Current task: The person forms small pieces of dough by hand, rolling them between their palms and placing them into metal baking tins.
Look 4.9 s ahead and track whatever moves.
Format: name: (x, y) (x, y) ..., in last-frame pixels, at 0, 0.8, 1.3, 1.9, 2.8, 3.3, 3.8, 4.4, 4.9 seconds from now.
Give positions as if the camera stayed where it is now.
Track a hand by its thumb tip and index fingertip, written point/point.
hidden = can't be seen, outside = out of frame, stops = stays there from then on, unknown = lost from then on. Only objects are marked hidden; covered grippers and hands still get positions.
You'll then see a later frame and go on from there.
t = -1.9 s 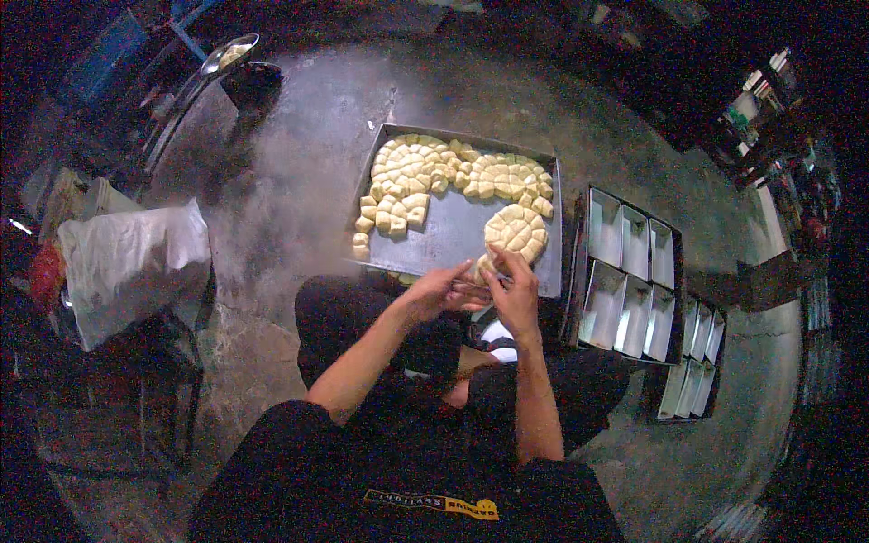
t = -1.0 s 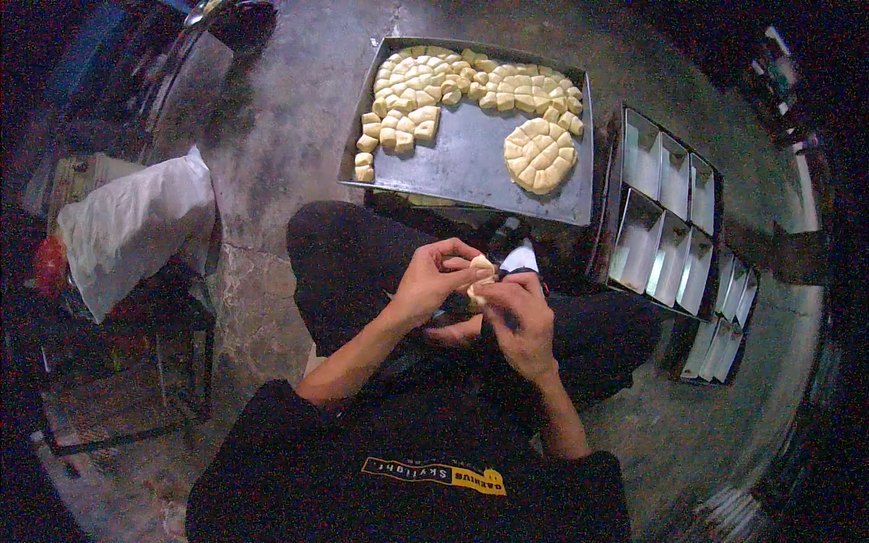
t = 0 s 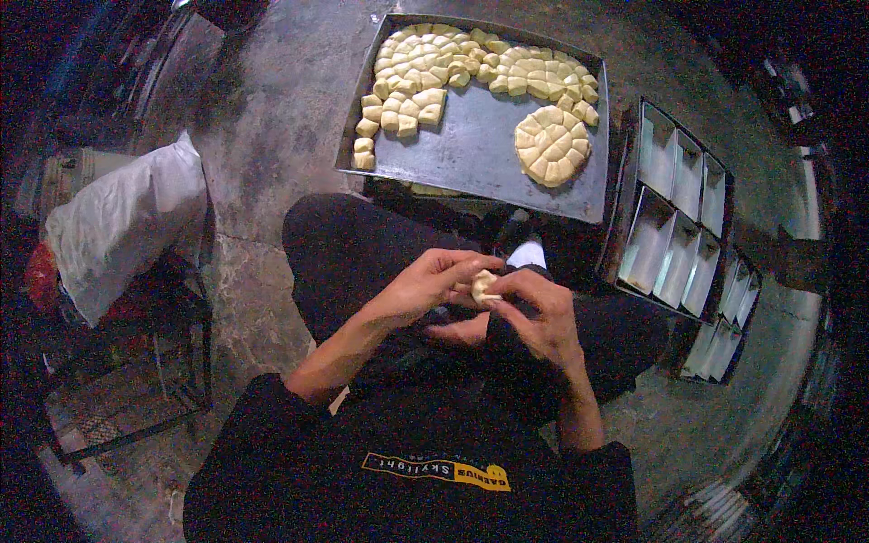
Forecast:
small dough piece: (485, 288) (456, 197) (463, 158) stops
small dough piece: (364, 144) (364, 144) (364, 144) (456, 158) (489, 276) (490, 345) (502, 418) (636, 332) (707, 234)
left hand: (483, 273)/(500, 266) (446, 185)/(445, 162) (342, 157)/(345, 148) (418, 154)/(430, 161) (492, 263)/(488, 253) (493, 309)/(511, 301) (526, 334)/(543, 308) (619, 362)/(572, 171) (435, 389)/(422, 309)
right hand: (496, 301)/(499, 284) (462, 205)/(461, 185) (399, 149)/(391, 140) (454, 168)/(456, 155) (509, 269)/(512, 249) (504, 342)/(508, 324) (532, 418)/(525, 399) (630, 310)/(618, 256) (710, 234)/(698, 199)

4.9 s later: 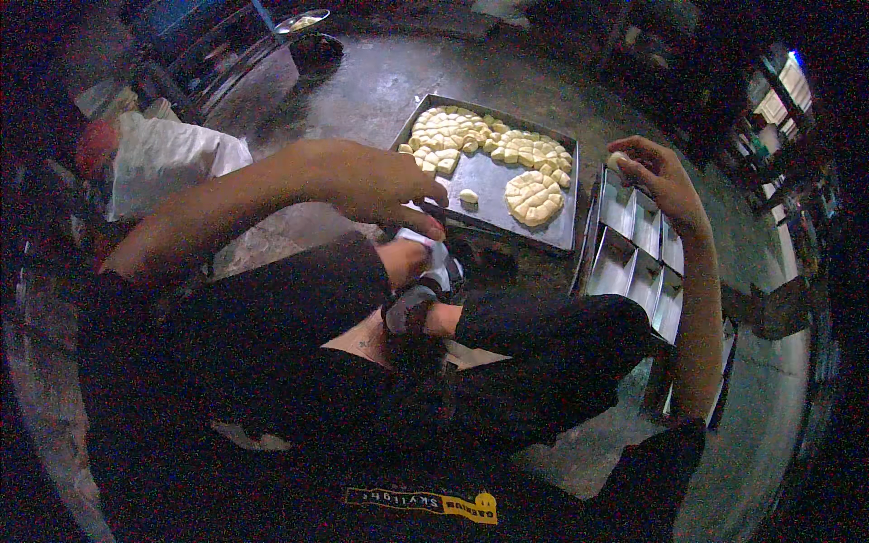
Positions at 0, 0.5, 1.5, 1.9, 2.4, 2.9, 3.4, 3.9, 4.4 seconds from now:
small dough piece: (618, 162) (629, 202) (469, 193) (466, 191) (461, 184) stops
small dough piece: (408, 186) (408, 186) (407, 188) (414, 193) (447, 190) (444, 196) (476, 177) (496, 112) (505, 126)
left hand: (439, 236)/(434, 206) (394, 155)/(394, 131) (410, 201)/(411, 186) (413, 201)/(410, 190) (449, 207)/(442, 179) (434, 198)/(443, 214) (479, 181)/(489, 186) (490, 121)/(488, 121) (501, 122)/(505, 137)
right hand: (619, 161)/(611, 154) (629, 200)/(622, 187) (466, 211)/(464, 191) (464, 209)/(462, 188) (451, 199)/(449, 187) (450, 214)/(451, 200) (492, 201)/(484, 187) (513, 118)/(514, 113) (510, 137)/(512, 129)

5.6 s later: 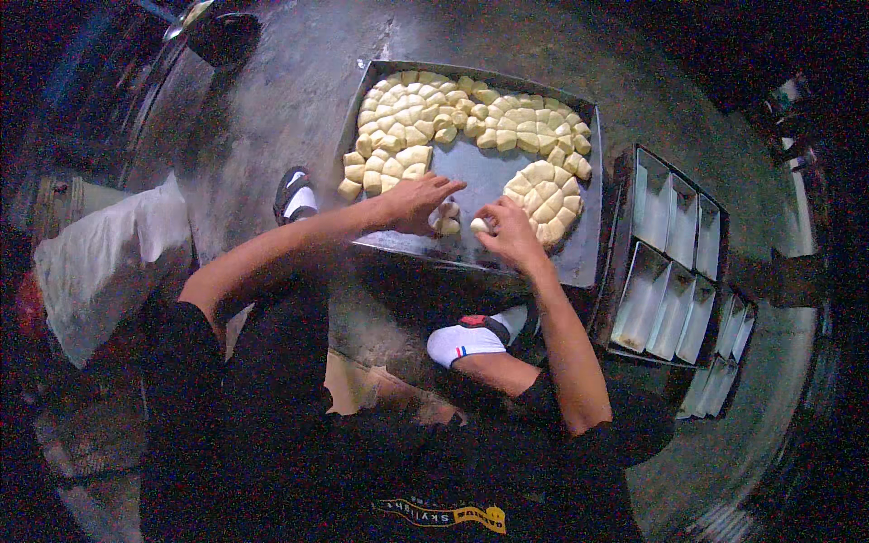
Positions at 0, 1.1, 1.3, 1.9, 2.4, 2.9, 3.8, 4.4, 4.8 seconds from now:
small dough piece: (481, 225) (431, 229) stops
small dough piece: (349, 190) (364, 198) (423, 197) (476, 218) (463, 228) (468, 229) (448, 215) (425, 215) (425, 215)
left hand: (444, 223)/(465, 182) (368, 131)/(361, 121) (417, 143)/(413, 147) (469, 191)/(476, 204) (475, 233)/(473, 218) (463, 203)/(478, 216) (442, 194)/(433, 168) (253, 150)/(279, 108) (271, 137)/(299, 106)
right hand: (483, 233)/(483, 212) (359, 207)/(365, 178) (422, 205)/(431, 185) (480, 235)/(478, 214) (485, 228)/(487, 217) (482, 234)/(485, 222) (458, 221)/(450, 207) (509, 181)/(519, 143) (445, 275)/(436, 250)

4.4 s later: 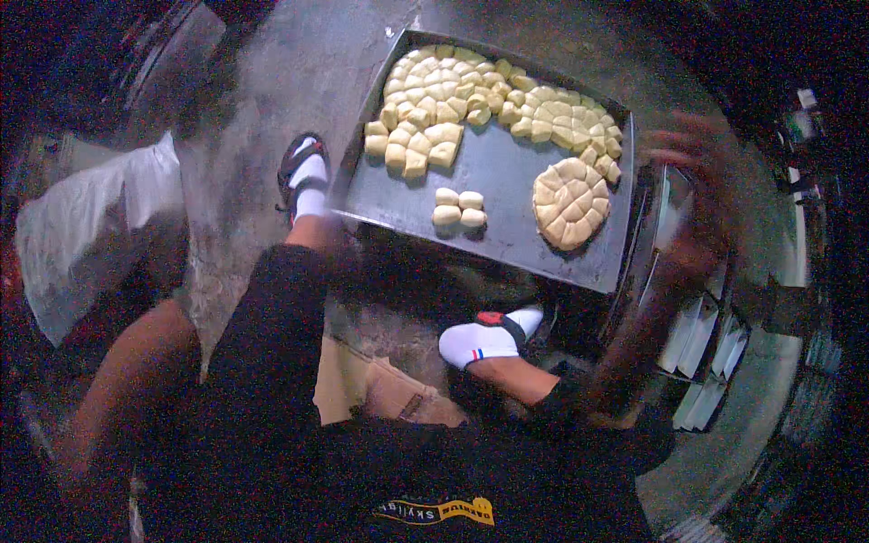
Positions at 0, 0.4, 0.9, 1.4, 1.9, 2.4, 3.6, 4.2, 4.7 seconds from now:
small dough piece: (443, 155) (443, 155) (443, 155) (455, 151) (465, 148) (500, 178) (494, 159) (497, 166) (502, 186)
left hand: (316, 71)/(355, 31) (335, 66)/(372, 40) (345, 16)/(388, 2) (476, 131)/(472, 115) (453, 160)/(461, 115) (473, 154)/(470, 143) (513, 168)/(510, 143) (492, 132)/(503, 156) (505, 188)/(508, 161)
right hand: (586, 178)/(599, 141) (488, 269)/(481, 240) (537, 222)/(537, 191) (479, 168)/(482, 160) (454, 158)/(456, 132) (510, 180)/(511, 179) (510, 167)/(517, 161) (503, 179)/(510, 162) (517, 171)/(516, 166)

